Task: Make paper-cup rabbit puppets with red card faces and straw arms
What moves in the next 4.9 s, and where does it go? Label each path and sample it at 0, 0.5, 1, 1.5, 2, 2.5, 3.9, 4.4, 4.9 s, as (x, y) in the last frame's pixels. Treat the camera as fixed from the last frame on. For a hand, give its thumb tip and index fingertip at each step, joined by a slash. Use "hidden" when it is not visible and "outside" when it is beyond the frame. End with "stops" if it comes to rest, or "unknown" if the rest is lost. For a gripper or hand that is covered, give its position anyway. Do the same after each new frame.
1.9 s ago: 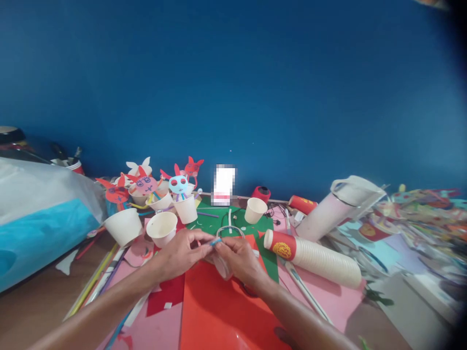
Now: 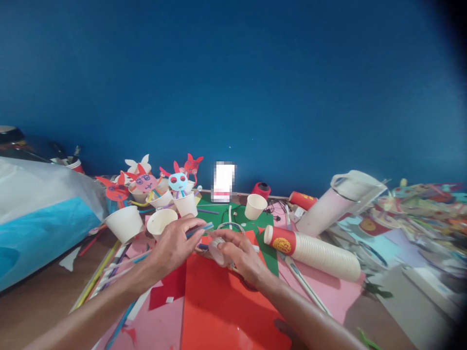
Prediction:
bunch of blue and white straws: (142, 259) (147, 250) (150, 256) (151, 277) (148, 272) (150, 251) (143, 288) (136, 295) (135, 296)
left hand: (202, 230)/(209, 227) (204, 232)/(212, 233) (206, 232)/(216, 231) (211, 234)/(213, 237) (208, 233)/(209, 235) (206, 233)/(208, 237) (208, 229)/(212, 229) (209, 230)/(208, 233) (204, 229)/(203, 230)
right hand: (221, 246)/(211, 238) (222, 244)/(214, 236) (224, 243)/(216, 234) (220, 245)/(215, 232) (218, 246)/(217, 234) (217, 248)/(220, 228) (219, 248)/(221, 227) (223, 252)/(222, 235) (221, 259)/(219, 244)

